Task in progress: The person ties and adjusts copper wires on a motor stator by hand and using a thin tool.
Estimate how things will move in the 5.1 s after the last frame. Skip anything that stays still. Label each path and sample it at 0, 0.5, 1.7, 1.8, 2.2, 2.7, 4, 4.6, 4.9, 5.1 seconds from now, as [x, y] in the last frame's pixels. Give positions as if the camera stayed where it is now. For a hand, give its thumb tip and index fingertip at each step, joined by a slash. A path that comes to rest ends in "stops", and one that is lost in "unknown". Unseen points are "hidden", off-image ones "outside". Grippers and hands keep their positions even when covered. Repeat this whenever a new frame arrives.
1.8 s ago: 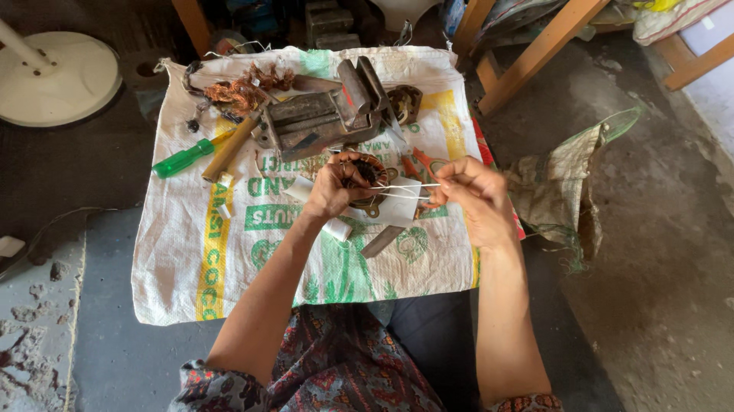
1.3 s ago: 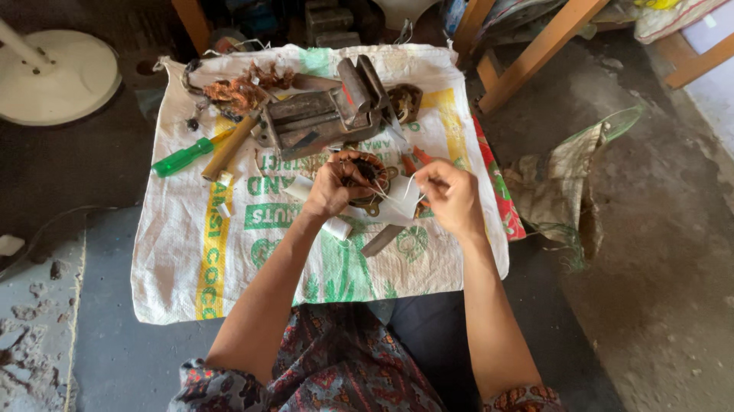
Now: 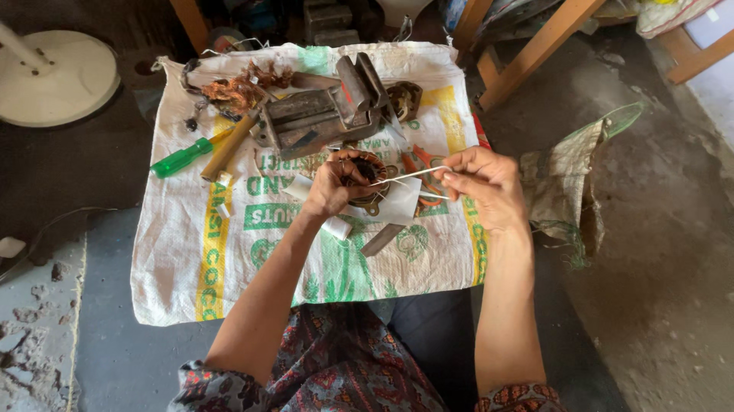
white binding thread: [408, 183] [412, 196] [385, 194] [385, 195] [402, 191] [393, 200] [394, 190] [399, 188] [395, 187] [395, 202]
right hand: [448, 178]/[447, 166] [482, 185]/[460, 160] [390, 205]/[395, 199] [393, 204]/[397, 200] [426, 196]/[427, 198] [405, 200]/[406, 202] [407, 199]/[410, 199] [422, 192]/[422, 188] [423, 211]/[411, 200] [414, 225]/[404, 205]

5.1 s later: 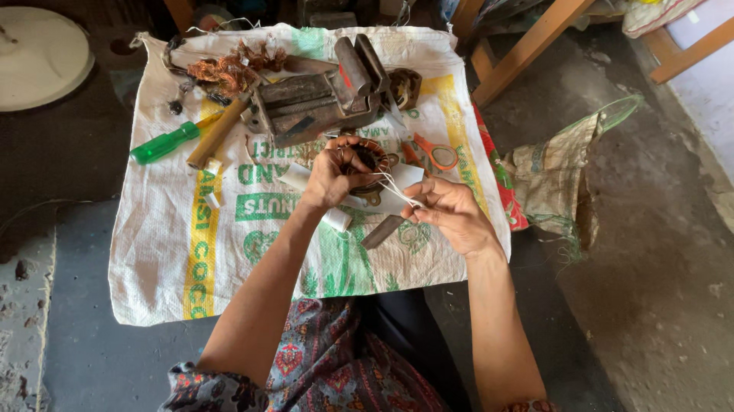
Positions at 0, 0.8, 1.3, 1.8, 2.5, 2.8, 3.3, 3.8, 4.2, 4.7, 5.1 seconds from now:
white binding thread: [398, 191] [397, 196] [416, 187] [415, 189] [449, 222] [385, 197] [385, 197] [407, 189] [391, 208] [393, 205] [392, 201]
thin copper-colored needle tool: hidden [436, 197] [527, 203] [510, 162] hidden hidden hidden hidden hidden hidden hidden
left hand: [373, 182]/[366, 174] [372, 182]/[366, 175] [373, 183]/[366, 175] [375, 182]/[368, 174] [372, 183]/[367, 174] [372, 184]/[368, 175] [372, 184]/[369, 175] [374, 183]/[368, 174] [373, 184]/[368, 175] [373, 184]/[366, 178] [375, 183]/[371, 160]
right hand: [417, 215]/[407, 194] [424, 194]/[419, 190] [474, 209]/[470, 201] [488, 180]/[476, 194] [591, 301]/[582, 290] [420, 178]/[414, 171] [387, 186]/[392, 191] [433, 207]/[439, 214] [398, 204]/[414, 188] [388, 183]/[388, 187] [389, 147]/[381, 156]

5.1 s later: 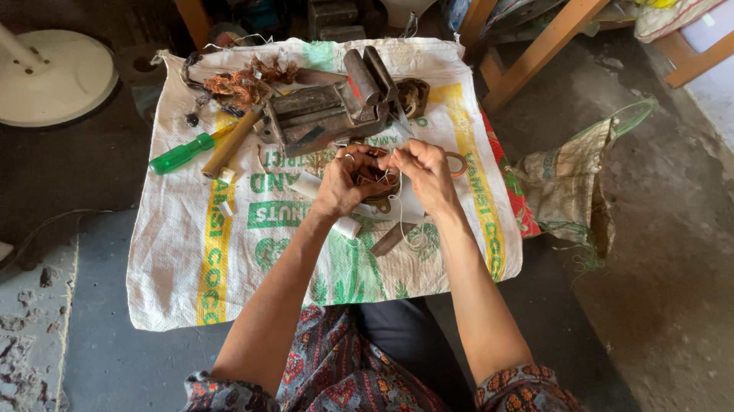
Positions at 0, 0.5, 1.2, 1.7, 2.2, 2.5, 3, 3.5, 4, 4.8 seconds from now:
left hand: [384, 189]/[380, 165] [381, 193]/[377, 181] [383, 199]/[383, 184] [386, 194]/[383, 183] [384, 195]/[382, 181] [384, 195]/[383, 180] [384, 196]/[384, 180] [388, 195]/[382, 184] [386, 194]/[383, 181] [378, 185]/[378, 188]
right hand: [397, 152]/[390, 162] [389, 156]/[394, 172] [415, 181]/[414, 200] [391, 137]/[400, 155] [388, 159]/[395, 174] [409, 174]/[400, 164] [416, 170]/[420, 187] [413, 136]/[417, 153] [429, 153]/[427, 164] [419, 156]/[416, 163]

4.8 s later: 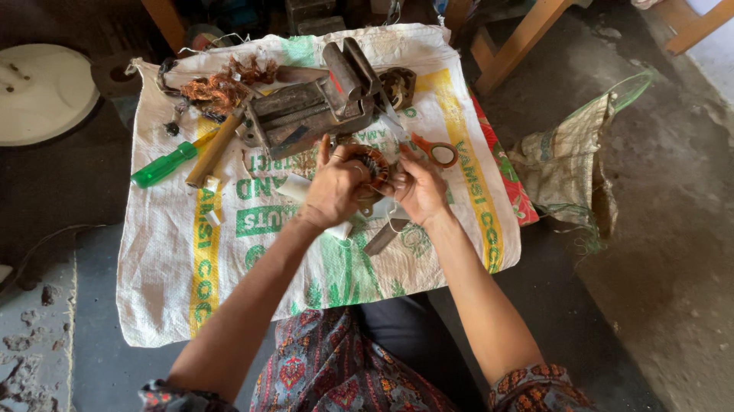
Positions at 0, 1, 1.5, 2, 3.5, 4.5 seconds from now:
white binding thread: [392, 217] [390, 220] [387, 212] [378, 211] [367, 200] [369, 213]
left hand: [365, 185]/[365, 188] [352, 205]/[351, 172] [357, 192]/[364, 178] [356, 189]/[363, 180] [364, 185]/[363, 177] [358, 189]/[359, 182]
right hand: [403, 153]/[401, 160] [401, 162]/[398, 163] [400, 161]/[396, 149] [383, 174]/[385, 195] [378, 179]/[377, 196] [405, 192]/[418, 181]

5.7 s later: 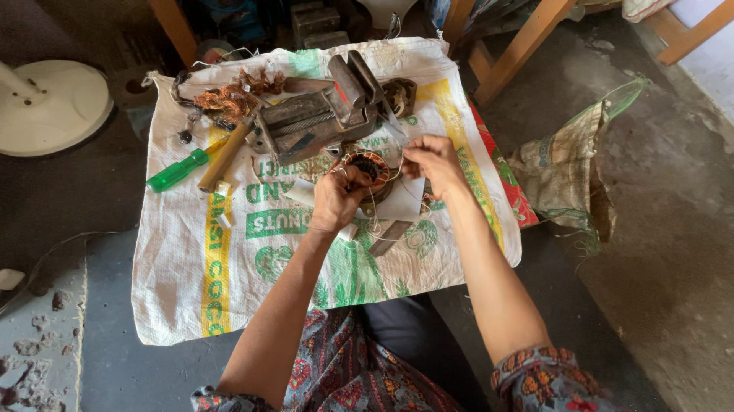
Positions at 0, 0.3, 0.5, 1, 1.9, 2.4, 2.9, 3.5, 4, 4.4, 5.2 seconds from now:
white binding thread: [383, 197] [382, 200] [378, 209] [379, 212] [385, 212] [384, 214] [382, 212] [383, 213] [380, 212] [378, 213] [389, 222]
thin copper-colored needle tool: hidden hidden [415, 187] [440, 182] [419, 222] [412, 220] [408, 218] hidden hidden hidden hidden
right hand: [408, 152]/[407, 154] [434, 147]/[434, 127] [416, 189]/[421, 186] [432, 209]/[439, 208] [411, 226]/[419, 225] [405, 222]/[414, 223] [398, 219]/[408, 221] [394, 220]/[402, 221] [386, 207]/[395, 207] [386, 199]/[395, 181] [379, 170]/[379, 175]

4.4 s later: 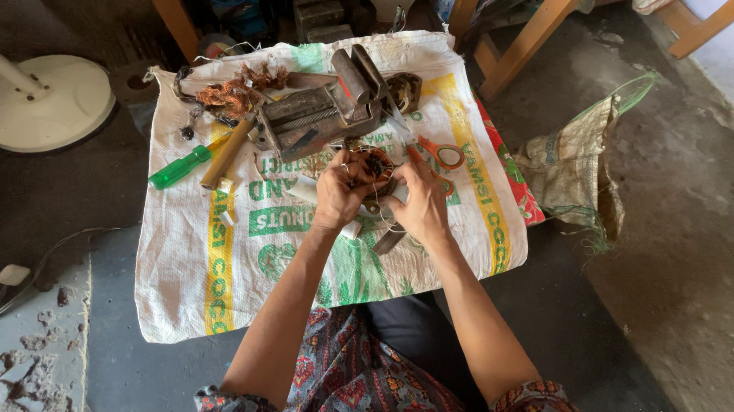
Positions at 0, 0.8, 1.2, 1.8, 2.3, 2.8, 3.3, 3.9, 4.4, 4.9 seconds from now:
white binding thread: [382, 209] [393, 219] [390, 216] [387, 174] [386, 189] [379, 192] [377, 192] [380, 193] stops
right hand: [390, 196]/[399, 178] [382, 166]/[383, 171] [382, 161]/[372, 156] [418, 137]/[424, 125] [395, 187]/[399, 179] [376, 203]/[383, 194] [383, 197]/[377, 191] [383, 203]/[377, 193] [384, 199]/[384, 189] [380, 210]/[389, 210]

